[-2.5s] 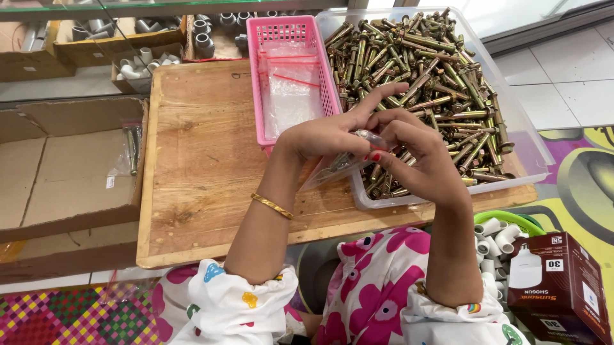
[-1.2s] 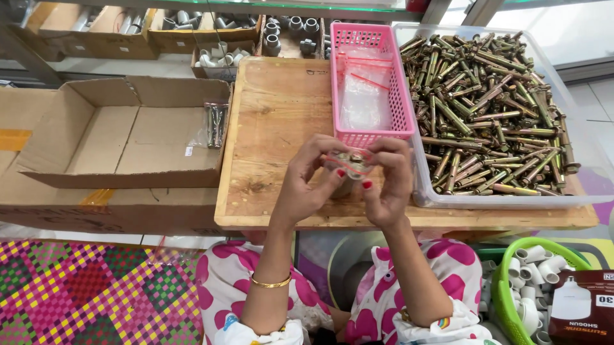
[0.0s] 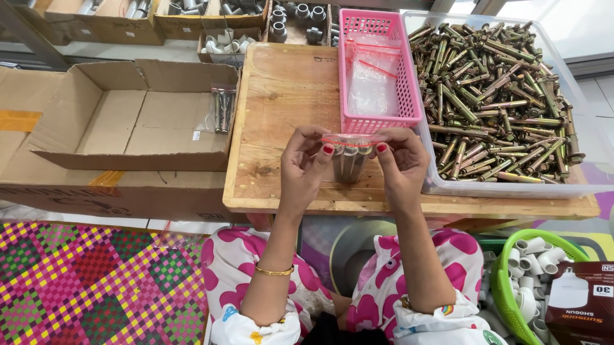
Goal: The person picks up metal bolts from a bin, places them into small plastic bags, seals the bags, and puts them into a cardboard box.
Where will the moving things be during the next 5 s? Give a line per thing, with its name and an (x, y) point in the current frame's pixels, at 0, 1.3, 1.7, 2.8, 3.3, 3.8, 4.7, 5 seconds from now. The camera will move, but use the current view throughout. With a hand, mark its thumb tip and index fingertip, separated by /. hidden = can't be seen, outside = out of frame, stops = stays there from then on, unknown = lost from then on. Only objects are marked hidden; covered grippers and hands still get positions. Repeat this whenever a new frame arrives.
left hand: (331, 146)/(329, 133) (331, 140)/(328, 143) (337, 144)/(332, 145) (336, 152)/(333, 155) (341, 148)/(338, 152) (356, 162)/(347, 146) (361, 163)/(355, 148) (363, 165)/(358, 150)
right hand: (379, 143)/(379, 140) (378, 142)/(377, 142) (377, 144)/(378, 143) (364, 152)/(366, 152) (370, 150)/(372, 150) (381, 148)/(379, 154) (372, 152)/(376, 155) (375, 152)/(379, 158)

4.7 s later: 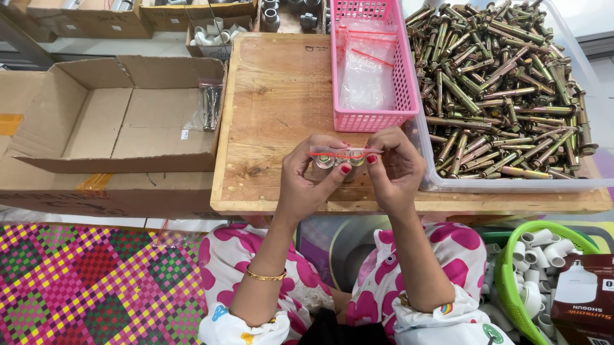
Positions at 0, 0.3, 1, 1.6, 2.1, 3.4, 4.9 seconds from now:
clear zip bag of bolts: (342, 163) (344, 163) (344, 166) (337, 163) (349, 166) (374, 148) (362, 142)
left hand: (354, 165)/(348, 148) (356, 167)/(350, 150) (356, 170)/(351, 156) (355, 160)/(351, 156) (341, 163)/(342, 157) (365, 139)/(365, 133) (362, 156)/(361, 144)
right hand: (367, 151)/(371, 154) (370, 152)/(374, 158) (364, 159)/(366, 159) (361, 152)/(361, 158) (362, 166)/(365, 162) (388, 145)/(385, 137) (398, 122)/(405, 114)

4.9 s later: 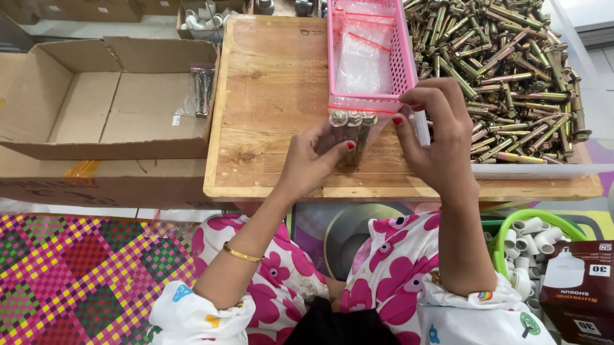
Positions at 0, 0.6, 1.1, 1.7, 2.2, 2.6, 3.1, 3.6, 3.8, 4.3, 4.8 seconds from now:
clear zip bag of bolts: (357, 129) (335, 126) (299, 134) (171, 97) (195, 80) (193, 88) (192, 83) (190, 85) (190, 86) (189, 81) hidden
left hand: (357, 144)/(356, 131) (336, 140)/(339, 127) (290, 141)/(294, 127) (167, 90)/(179, 90) (198, 74)/(196, 77) (191, 81)/(191, 82) (193, 82)/(191, 81) (183, 88)/(189, 85) (183, 87)/(187, 84) (184, 84)/(185, 64) (171, 35)/(177, 31)
right hand: (394, 108)/(401, 100) (340, 154)/(339, 140) (304, 144)/(305, 141) (184, 97)/(165, 58) (189, 72)/(189, 54) (206, 74)/(205, 69) (198, 75)/(203, 67) (193, 75)/(186, 59) (187, 70)/(203, 75) (198, 85)/(209, 81) (179, 64)/(175, 43)

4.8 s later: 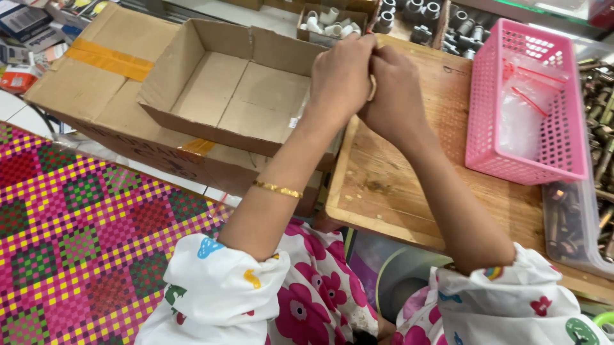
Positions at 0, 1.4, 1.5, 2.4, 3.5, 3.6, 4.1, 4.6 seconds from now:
clear zip bag with red strip: (521, 120) (525, 142) (523, 139) (505, 135) (558, 136) (583, 133) outside outside
left hand: (360, 60)/(367, 57) (546, 146)/(572, 142) (548, 146)/(572, 147) (519, 152)/(527, 146) (594, 150)/(573, 156) outside/(607, 166) outside outside
right hand: (356, 90)/(361, 69) (524, 173)/(523, 133) (520, 170)/(527, 125) (508, 163)/(511, 132) outside/(612, 144) outside outside outside

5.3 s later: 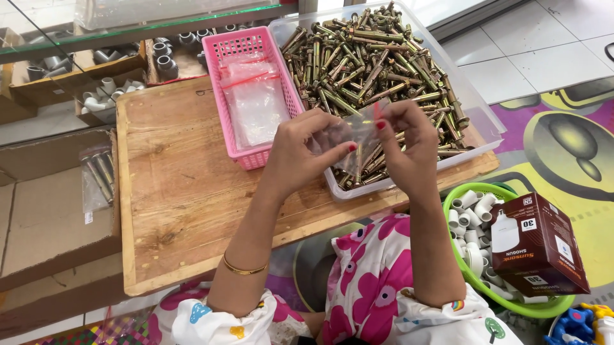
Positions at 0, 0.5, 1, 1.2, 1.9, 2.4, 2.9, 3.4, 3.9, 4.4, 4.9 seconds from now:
clear zip bag with red strip: (353, 136) (355, 111) (343, 118) (332, 105) (326, 183) (308, 144) (304, 168) (312, 166) (313, 167) (307, 169) (305, 178)
brass-colored anchor bolt: (341, 103) (341, 103) (341, 103) (341, 103) (341, 103) (341, 103) (342, 102) (364, 102) (354, 119) (347, 106) (351, 130)
left hand: (351, 143)/(344, 130) (313, 102)/(310, 97) (297, 102)/(306, 96) (277, 99)/(277, 85) (357, 194)/(355, 139) (341, 146)/(331, 98) (335, 170)/(341, 134) (345, 170)/(348, 136) (344, 170)/(347, 136) (341, 167)/(345, 134) (339, 169)/(337, 112)
right hand: (377, 118)/(376, 120) (398, 112)/(401, 119) (382, 138)/(350, 118) (390, 141)/(350, 102) (373, 212)/(342, 192) (359, 126)/(355, 100) (355, 113)/(361, 109) (361, 110)/(368, 101) (383, 133)/(380, 121) (368, 114)/(368, 112) (369, 108)/(360, 117)

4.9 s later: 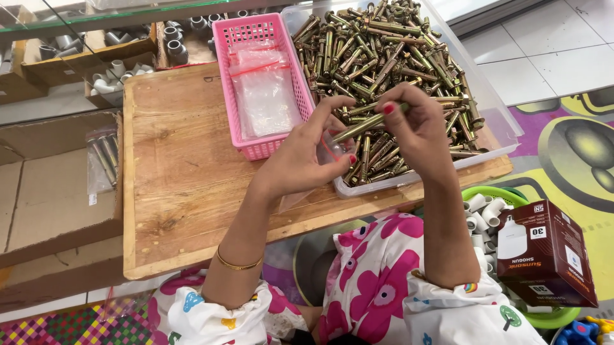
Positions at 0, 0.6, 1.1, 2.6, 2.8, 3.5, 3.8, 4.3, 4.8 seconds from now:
clear zip bag with red strip: (315, 171) (308, 176) (310, 178) (355, 98) (348, 99) (316, 77) stops
brass-colored anchor bolt: (365, 125) (343, 150) (339, 154) (350, 125) (342, 123) (316, 105) (310, 105) stops
brass-colored anchor bolt: hidden hidden hidden hidden hidden (395, 85) (392, 92) (382, 99) (416, 70)
left hand: (350, 163)/(352, 104) (354, 172)/(350, 93) (352, 170)/(347, 92) (323, 110)/(354, 107) (306, 101)/(337, 90) (279, 86)/(307, 71) (267, 86)/(300, 70) stops
right hand: (385, 102)/(375, 111) (355, 148)/(350, 129) (350, 156)/(343, 134) (393, 106)/(388, 111) (393, 104)/(389, 104) (407, 119)/(404, 89) (393, 121)/(393, 104) (408, 90)/(398, 92) (421, 80)/(421, 91)

